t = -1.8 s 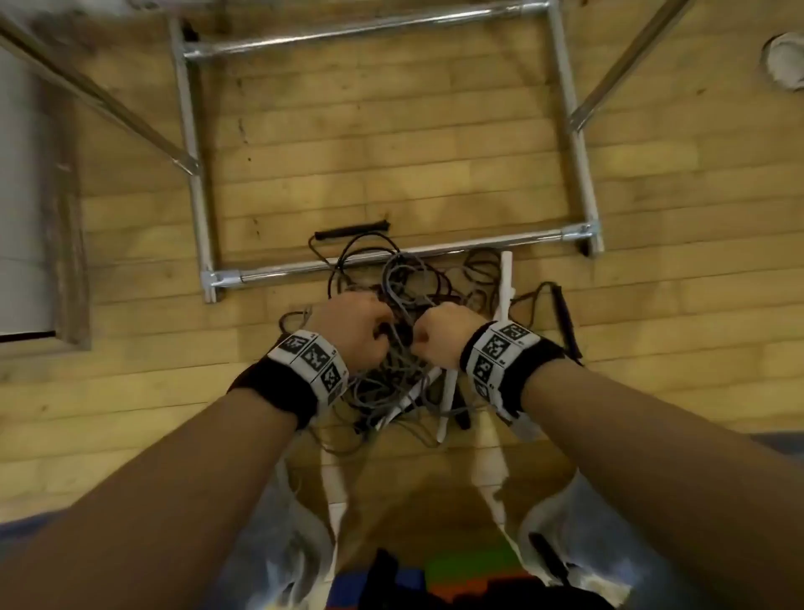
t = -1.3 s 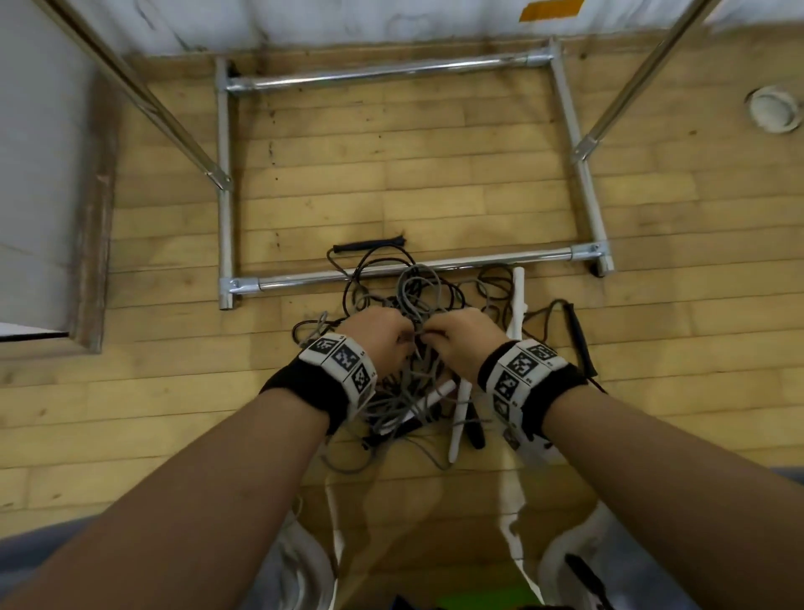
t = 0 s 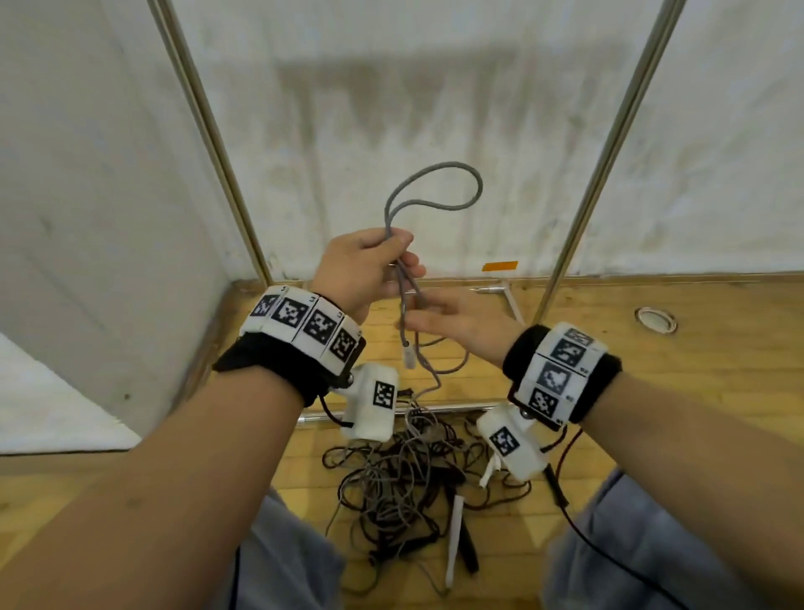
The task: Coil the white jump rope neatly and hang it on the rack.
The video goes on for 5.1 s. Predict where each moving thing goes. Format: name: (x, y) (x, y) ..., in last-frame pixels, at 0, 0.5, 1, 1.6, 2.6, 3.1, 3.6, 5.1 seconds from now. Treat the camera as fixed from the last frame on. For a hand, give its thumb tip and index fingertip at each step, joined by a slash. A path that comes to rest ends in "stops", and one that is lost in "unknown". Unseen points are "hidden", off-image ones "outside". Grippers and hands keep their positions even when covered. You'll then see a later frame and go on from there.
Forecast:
white-handled jump rope with grey cord: (406, 296) (419, 318) (444, 285) (432, 288) (453, 289) (450, 288) (414, 293) (415, 325)
left hand: (404, 235)/(411, 240) (407, 248)/(411, 255) (456, 301)/(456, 309) (416, 255)/(426, 271) (438, 265)/(431, 276) (434, 251)/(441, 271) (374, 216)/(384, 228) (430, 255)/(433, 271)
right hand: (396, 315)/(392, 312) (419, 291)/(416, 306) (448, 254)/(442, 271) (455, 302)/(454, 317) (494, 228)/(486, 248) (466, 270)/(472, 259) (418, 342)/(424, 360) (458, 257)/(452, 277)

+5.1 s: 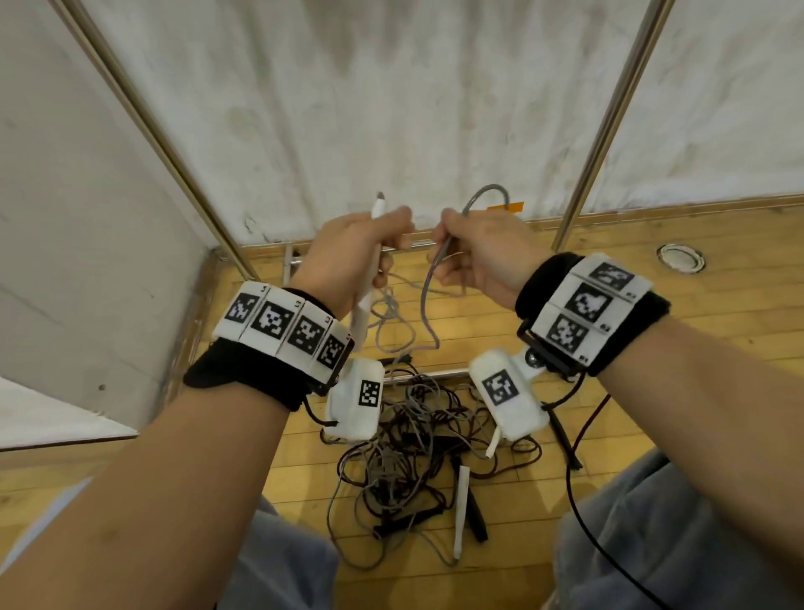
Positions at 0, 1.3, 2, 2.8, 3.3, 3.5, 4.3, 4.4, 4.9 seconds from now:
white-handled jump rope with grey cord: (392, 302) (405, 312) (416, 268) (427, 300) (407, 302) (396, 300) (443, 314) (449, 314) (479, 313)
left hand: (405, 209)/(410, 230) (411, 246)/(412, 258) (397, 201)/(402, 213) (441, 283)/(436, 292) (384, 186)/(381, 202) (371, 189)/(370, 205) (455, 295)/(463, 299) (469, 286)/(467, 273) (451, 315)/(443, 340)
right hand: (442, 210)/(434, 238) (436, 240)/(427, 265) (414, 256)/(408, 287) (520, 144)/(500, 166) (394, 320)/(397, 340) (389, 306)/(393, 312) (482, 172)/(474, 194) (491, 167)/(484, 189) (600, 106)/(579, 129)

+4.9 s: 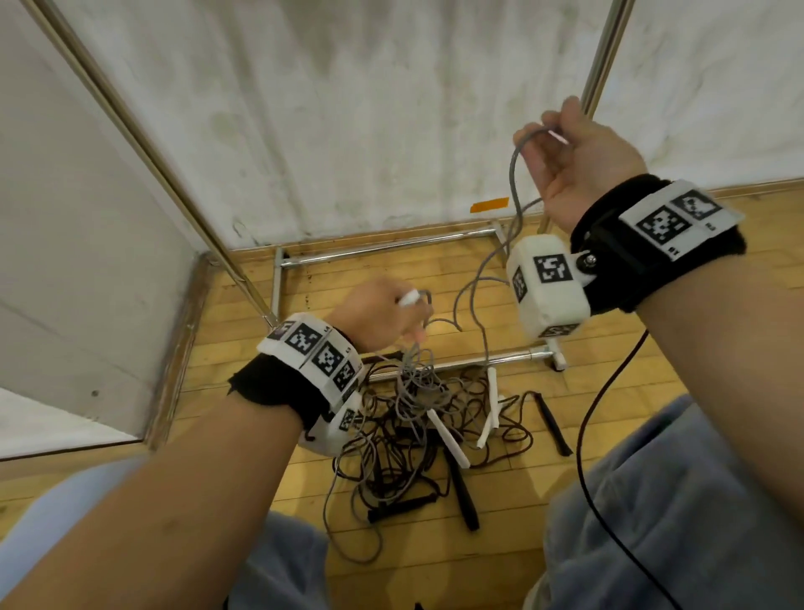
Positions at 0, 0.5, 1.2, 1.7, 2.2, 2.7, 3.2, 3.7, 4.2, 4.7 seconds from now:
white-handled jump rope with grey cord: (459, 302) (441, 298) (393, 297) (413, 288) (407, 286) (380, 305) (368, 290) (393, 258) (404, 214) (382, 178)
left hand: (432, 305)/(426, 329) (448, 324)/(443, 342) (361, 195)/(372, 208) (427, 293)/(429, 289) (380, 234)/(386, 251) (401, 262)/(407, 275) (397, 283)/(387, 284) (405, 276)/(407, 268) (389, 246)/(384, 265) (393, 201)/(391, 208)
right hand: (563, 99)/(544, 121) (533, 69)/(516, 87) (408, 288)/(406, 307) (474, 160)/(455, 164) (401, 257)/(415, 262) (418, 229)/(419, 237) (390, 226)/(420, 259) (439, 153)/(444, 201) (459, 154)/(461, 199) (409, 204)/(399, 228)

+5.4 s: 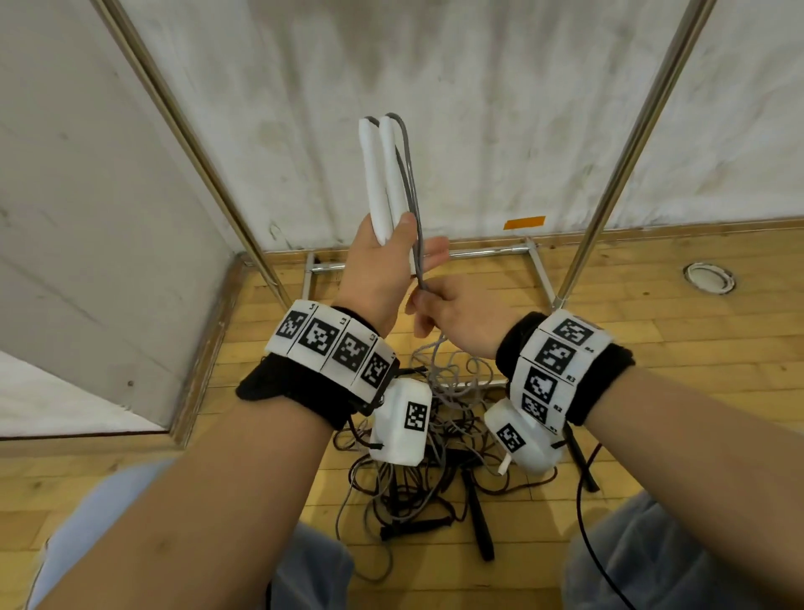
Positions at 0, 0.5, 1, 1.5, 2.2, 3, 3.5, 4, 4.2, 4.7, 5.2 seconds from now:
white-handled jump rope with grey cord: (392, 195) (337, 169) (334, 206) (455, 264) (467, 263) (427, 250) (442, 276) (454, 313) (461, 308) (464, 240) (434, 203)
left hand: (405, 211)/(409, 213) (365, 186)/(368, 193) (337, 225)/(320, 215) (436, 256)/(409, 312) (430, 307)/(453, 298) (414, 293)/(405, 268) (420, 301)/(406, 297) (419, 334)/(422, 321) (424, 330)/(429, 325) (443, 287)/(426, 258) (438, 266)/(407, 241)
right hand: (417, 291)/(410, 313) (399, 293)/(441, 321) (440, 282)/(474, 298) (464, 211)/(464, 228) (494, 225)/(491, 252) (435, 280)/(443, 317) (421, 300)/(445, 335) (455, 263)/(491, 281) (469, 247)/(503, 268) (456, 274)/(459, 299) (433, 285)/(440, 304)

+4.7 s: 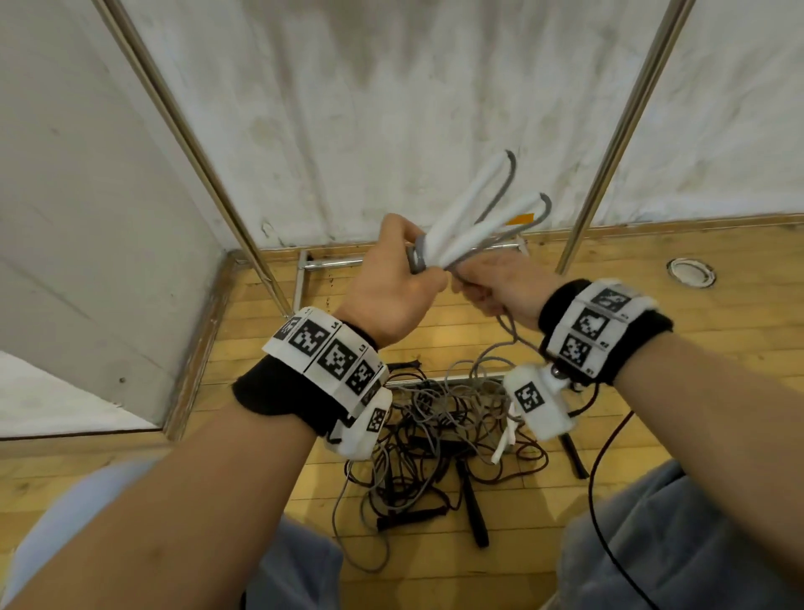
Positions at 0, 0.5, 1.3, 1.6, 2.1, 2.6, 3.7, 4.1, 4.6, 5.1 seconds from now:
white-handled jump rope with grey cord: (459, 229) (430, 192) (403, 216) (435, 263) (426, 258) (451, 295) (436, 201) (427, 185) (398, 228) (430, 288)
left hand: (439, 274)/(422, 246) (434, 253)/(404, 229) (395, 242)/(379, 240) (433, 281)/(421, 282) (405, 284)/(391, 274) (422, 315)/(415, 313) (416, 241)/(408, 234) (409, 220)/(395, 218) (385, 254)/(369, 242) (412, 305)/(410, 296)
right hand: (451, 263)/(454, 287) (429, 273)/(435, 291) (420, 263)/(439, 299) (447, 247)/(455, 290) (436, 274)/(465, 300) (465, 241)/(491, 262) (440, 288)/(440, 291) (422, 283)/(419, 301) (420, 266)/(442, 306) (447, 257)/(443, 286)

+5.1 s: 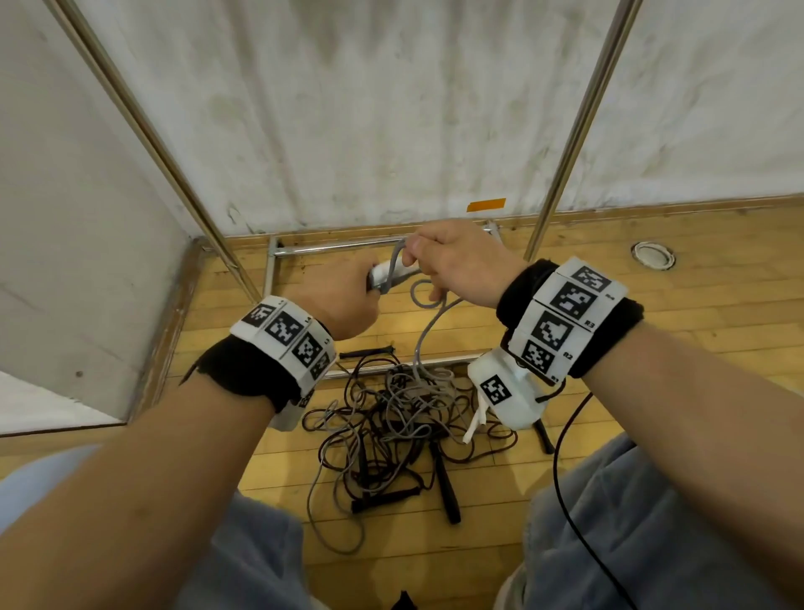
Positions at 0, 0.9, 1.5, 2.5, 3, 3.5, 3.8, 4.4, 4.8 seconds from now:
white-handled jump rope with grey cord: (393, 269) (423, 278) (400, 204) (380, 172) (353, 175) (391, 259) (422, 279) (424, 209) (397, 177)
left hand: (377, 287)/(375, 278) (403, 292)/(397, 294) (374, 231)/(366, 221) (368, 196)/(360, 201) (346, 198)/(330, 187) (386, 277)/(376, 259) (434, 294)/(412, 284) (408, 234)/(400, 227) (384, 195)/(379, 191)
right hand: (407, 237)/(404, 266) (434, 225)/(483, 251) (386, 242)/(413, 298) (401, 247)/(400, 271) (386, 245)/(405, 281) (404, 233)/(419, 254) (408, 231)/(429, 247) (431, 223)/(428, 240) (377, 263)/(378, 273)

